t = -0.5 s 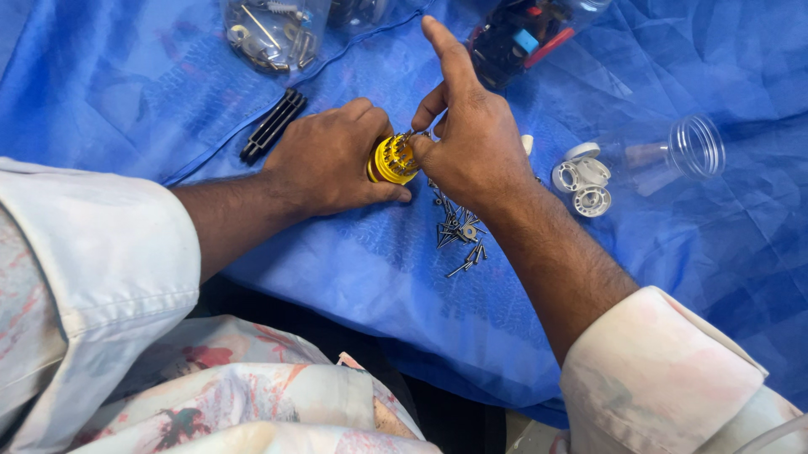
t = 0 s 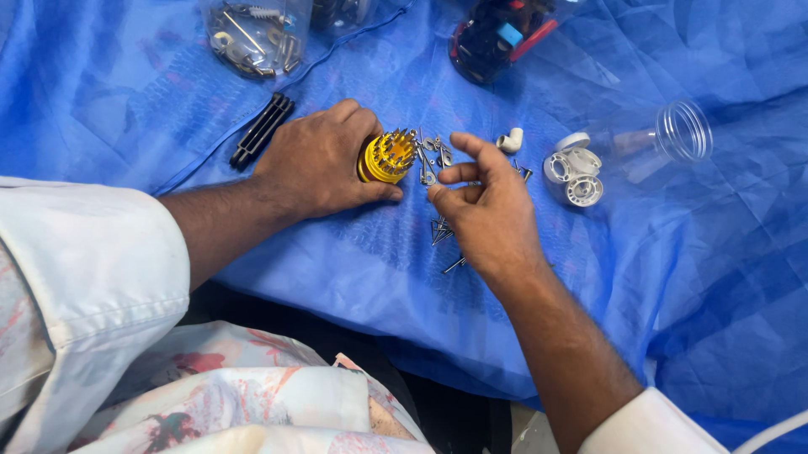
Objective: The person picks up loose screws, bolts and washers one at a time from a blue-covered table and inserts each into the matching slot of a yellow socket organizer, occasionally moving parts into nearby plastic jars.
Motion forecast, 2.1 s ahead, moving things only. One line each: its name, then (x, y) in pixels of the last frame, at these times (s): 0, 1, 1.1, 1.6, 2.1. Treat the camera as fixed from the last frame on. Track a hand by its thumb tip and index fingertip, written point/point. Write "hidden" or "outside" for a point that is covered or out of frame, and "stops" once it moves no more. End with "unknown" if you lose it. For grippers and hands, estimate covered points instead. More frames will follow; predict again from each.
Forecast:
yellow socket organizer with metal bits: (388, 156) (412, 120) (415, 117) (399, 113) (376, 100)
left hand: (396, 203)/(372, 140) (417, 160)/(402, 101) (418, 157)/(408, 102) (402, 144)/(395, 99) (380, 129)/(371, 85)
right hand: (432, 193)/(454, 140) (478, 285)/(499, 244) stops

